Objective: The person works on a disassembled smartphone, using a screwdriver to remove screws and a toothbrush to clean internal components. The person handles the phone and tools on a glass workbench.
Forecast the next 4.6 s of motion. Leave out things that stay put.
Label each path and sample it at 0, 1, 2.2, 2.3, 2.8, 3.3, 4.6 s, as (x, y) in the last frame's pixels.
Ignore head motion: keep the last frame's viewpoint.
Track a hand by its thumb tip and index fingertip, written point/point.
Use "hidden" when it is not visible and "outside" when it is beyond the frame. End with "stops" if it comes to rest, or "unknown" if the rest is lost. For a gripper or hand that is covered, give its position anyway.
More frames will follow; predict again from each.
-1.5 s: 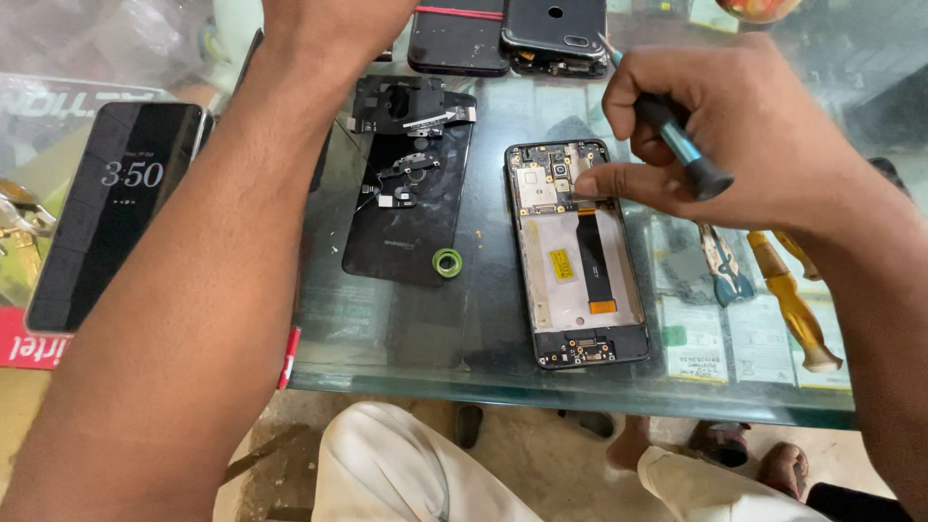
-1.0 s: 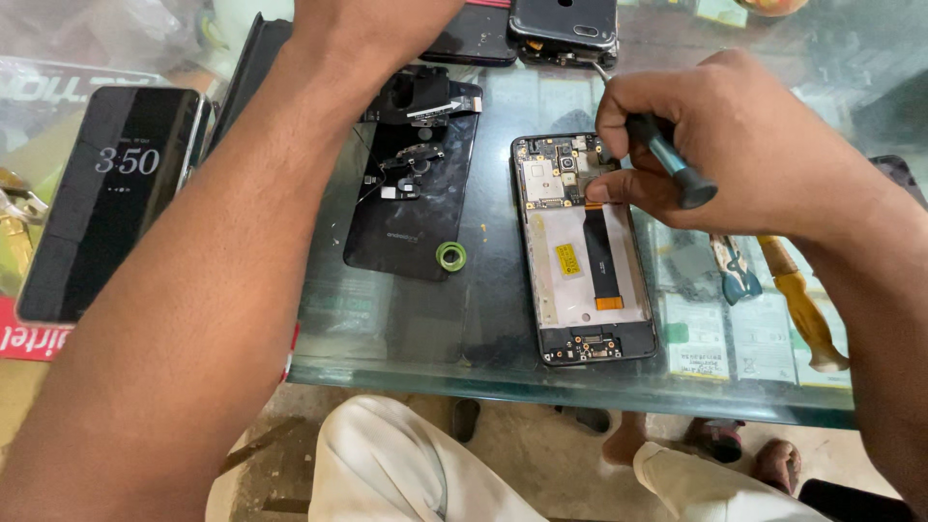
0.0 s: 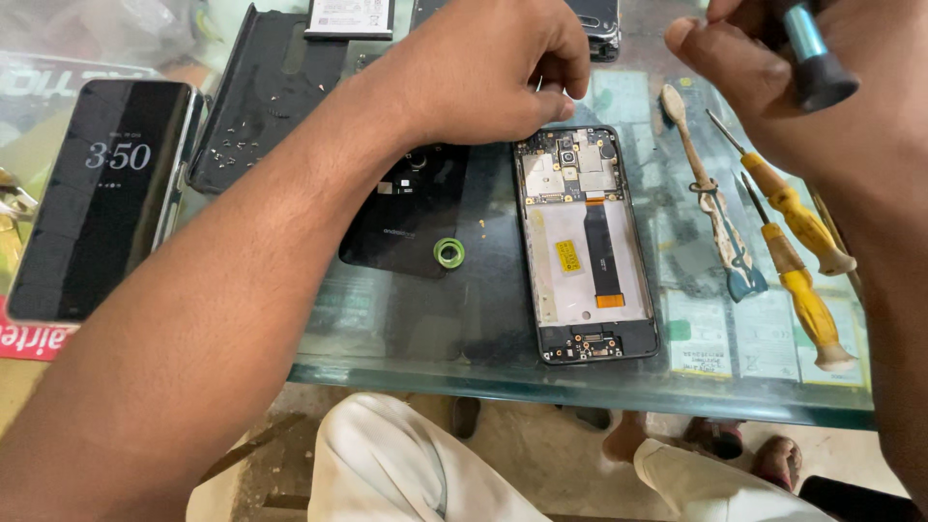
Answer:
disassembled smartphone: (584, 242) (591, 234) (663, 190) (667, 184) (686, 183) (681, 175) (684, 167)
black and teal screwdriver: (800, 29) (666, 379) (816, 371) (828, 360) (879, 365) (829, 352) (727, 367)
left hand: (566, 111)/(572, 90) (562, 100)/(585, 86) (650, 59)/(658, 51) (651, 52)/(661, 41) (584, 90)/(660, 41) (595, 77)/(641, 29) (703, 94)/(696, 6)
right hand: (688, 37)/(719, 38) (553, 356)/(679, 272) (784, 294)/(764, 256) (798, 287)/(770, 253) (857, 273)/(782, 241) (729, 312)/(770, 261) (647, 307)/(713, 267)

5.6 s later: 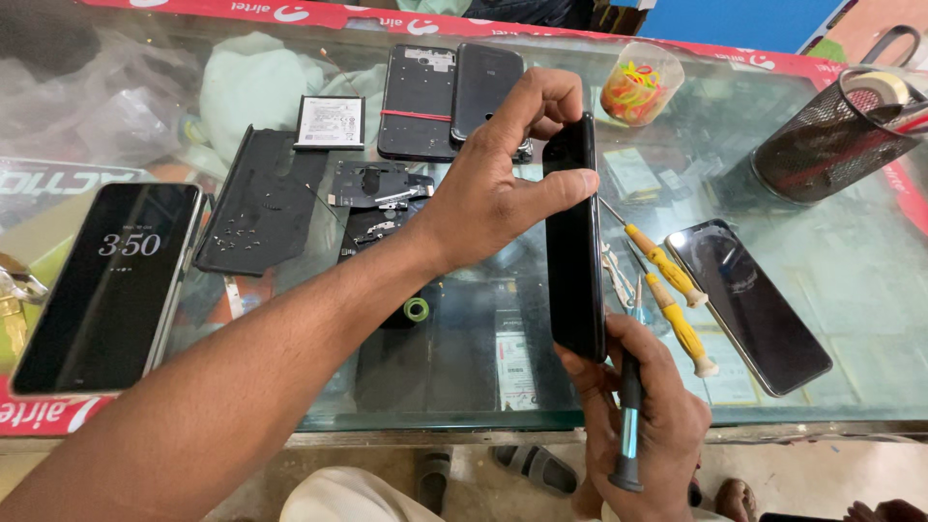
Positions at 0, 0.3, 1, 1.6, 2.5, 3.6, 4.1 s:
black and teal screwdriver: (631, 397) (633, 399) (630, 395) (615, 362) (680, 375) stops
left hand: (592, 187)/(570, 131) (589, 193)/(574, 139) (586, 191)/(565, 143) (564, 185)/(591, 130) (588, 257)/(603, 149) (538, 216)/(578, 189) (515, 208)/(551, 206)
right hand: (573, 353)/(609, 315) (576, 353)/(614, 317) (573, 356)/(607, 317) (573, 366)/(578, 324) (591, 347)/(653, 337) (620, 329)/(655, 337) (615, 330)/(650, 337)

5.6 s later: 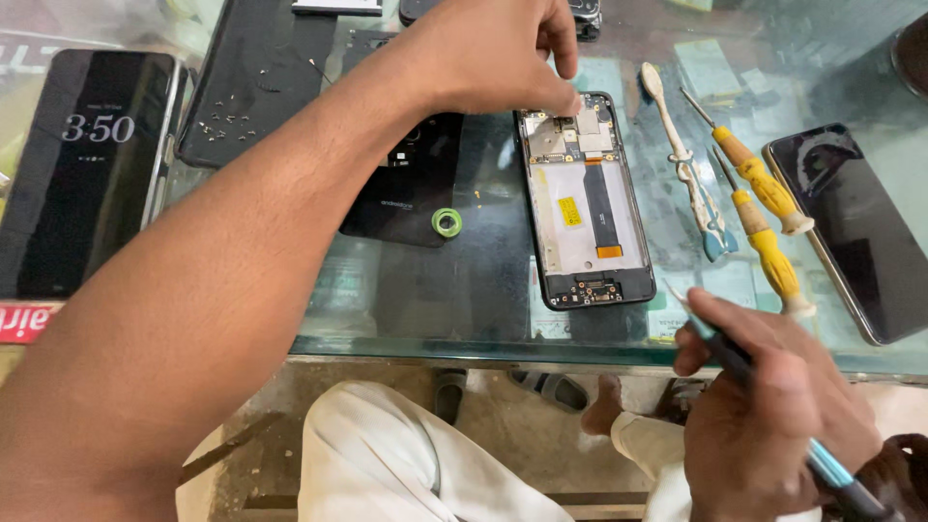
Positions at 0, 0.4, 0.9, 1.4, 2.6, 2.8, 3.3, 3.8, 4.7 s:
black and teal screwdriver: (776, 409) (703, 403) (666, 396) (691, 398) (701, 317) (680, 318) (673, 221) (648, 181) (702, 169)
left hand: (588, 113)/(570, 70) (577, 193)/(627, 97) (567, 197)/(613, 105) (565, 194)/(618, 112) (573, 195)/(622, 111) (573, 194)/(623, 113) (572, 190)/(621, 109) (548, 216)/(617, 111) (550, 213)/(632, 108)
right hand: (754, 322)/(719, 272) (648, 354)/(670, 337) (630, 327)/(661, 330) (664, 315)/(684, 325) (640, 312)/(652, 261) (630, 306)/(661, 270) (613, 230)/(613, 239) (597, 190)/(601, 223) (690, 162)/(677, 215)

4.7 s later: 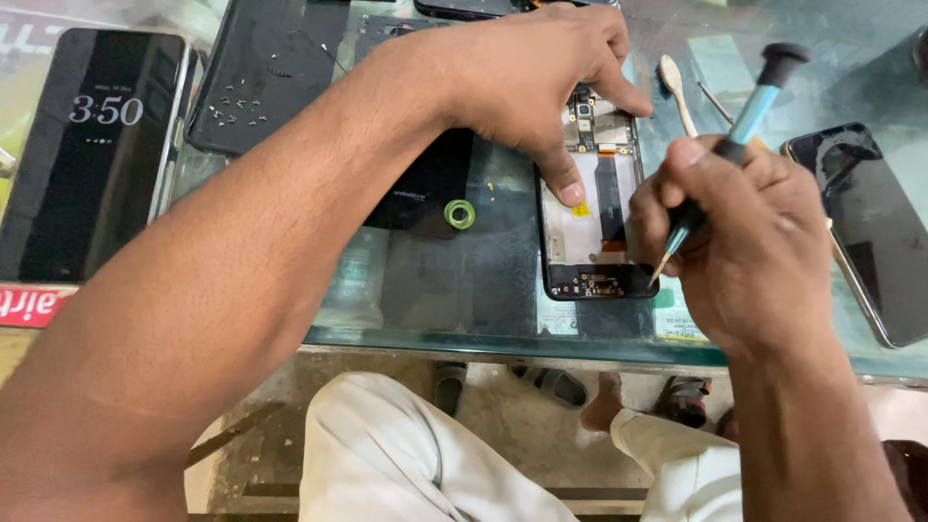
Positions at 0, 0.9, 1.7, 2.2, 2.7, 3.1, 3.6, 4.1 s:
black and teal screwdriver: (718, 167) (747, 400) (780, 380) (794, 387) (797, 308) (774, 254) (771, 272) (808, 288)
left hand: (559, 208)/(646, 102) (544, 208)/(632, 105) (543, 212)/(630, 103) (545, 208)/(629, 102) (538, 204)/(628, 103) (533, 203)/(619, 107) (533, 204)/(618, 111) (540, 207)/(623, 109)
right hand: (706, 158)/(690, 212) (681, 344)/(713, 334) (702, 328)/(711, 319) (694, 310)/(725, 313) (694, 268)/(699, 284) (671, 236)/(684, 269) (678, 243)/(685, 271) (718, 254)/(714, 281)

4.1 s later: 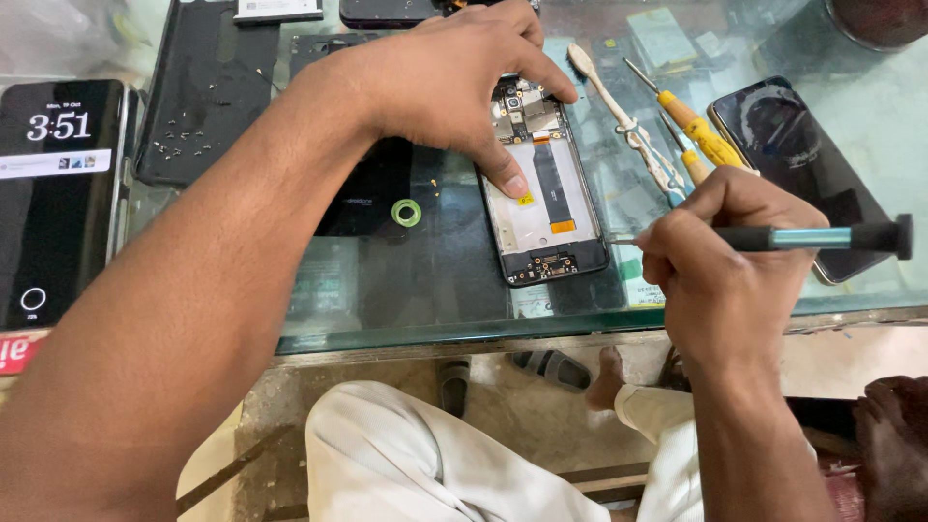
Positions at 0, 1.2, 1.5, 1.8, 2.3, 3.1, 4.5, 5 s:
black and teal screwdriver: (757, 239) (754, 234) (750, 241) (780, 243) (703, 279) (693, 264) (660, 224) (662, 221)
small charging circuit board: (550, 265) (550, 265) (550, 265) (550, 265) (550, 265) (550, 265) (307, 155) (371, 172)
black plastic speaker module: (583, 252) (583, 252) (583, 252) (583, 252) (584, 252) (584, 249) (565, 228) (565, 223)
left hand: (502, 198)/(567, 93) (506, 198)/(573, 93) (500, 197)/(570, 93) (499, 198)/(568, 95) (509, 198)/(576, 89) (510, 195)/(578, 87) (304, 161)/(299, 142) (355, 141)/(349, 122)
right hand: (672, 219)/(671, 246) (658, 215)/(664, 237) (656, 221)/(661, 241) (724, 199)/(701, 209) (602, 276)/(622, 240) (599, 268)/(617, 225) (578, 234)/(595, 199) (581, 228)/(600, 194)

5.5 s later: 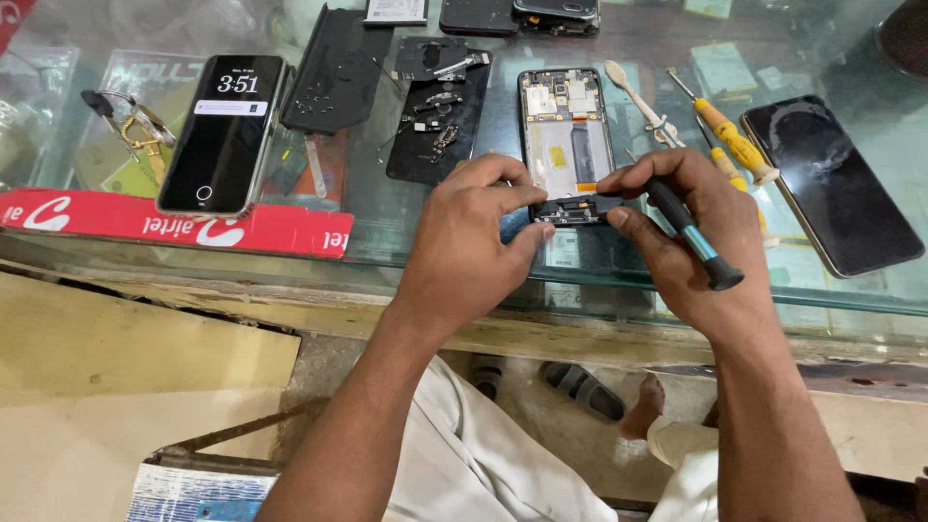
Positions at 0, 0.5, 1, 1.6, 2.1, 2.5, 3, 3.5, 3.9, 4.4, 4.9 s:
disassembled smartphone: (568, 146) (568, 146) (568, 146) (568, 146) (569, 145) (556, 179) (551, 231) (560, 258) (563, 299) (539, 213) (537, 205)
black and teal screwdriver: (680, 222) (708, 223) (709, 222) (711, 224) (737, 130) (661, 160) (608, 175) (638, 183) stops
black plastic speaker module: (587, 209) (592, 194) (462, 193) (360, 149) (373, 125) stops
left hand: (545, 231)/(543, 197) (549, 239)/(544, 188) (460, 200)/(449, 184) (361, 156)/(361, 126) (556, 237)/(542, 194) (554, 286)/(543, 253) (508, 301)/(480, 258) (526, 332)/(497, 294) (522, 305)/(521, 257) (445, 120)/(580, 109) (460, 97)/(582, 91)
right hand: (615, 213)/(632, 185) (634, 197)/(664, 181) (631, 207)/(660, 191) (640, 198)/(654, 185) (699, 156)/(681, 216) (635, 187)/(673, 145) (617, 189)/(628, 180) (611, 332)/(647, 287) (582, 376)/(601, 323) (574, 385)/(569, 375) (712, 199)/(731, 170)

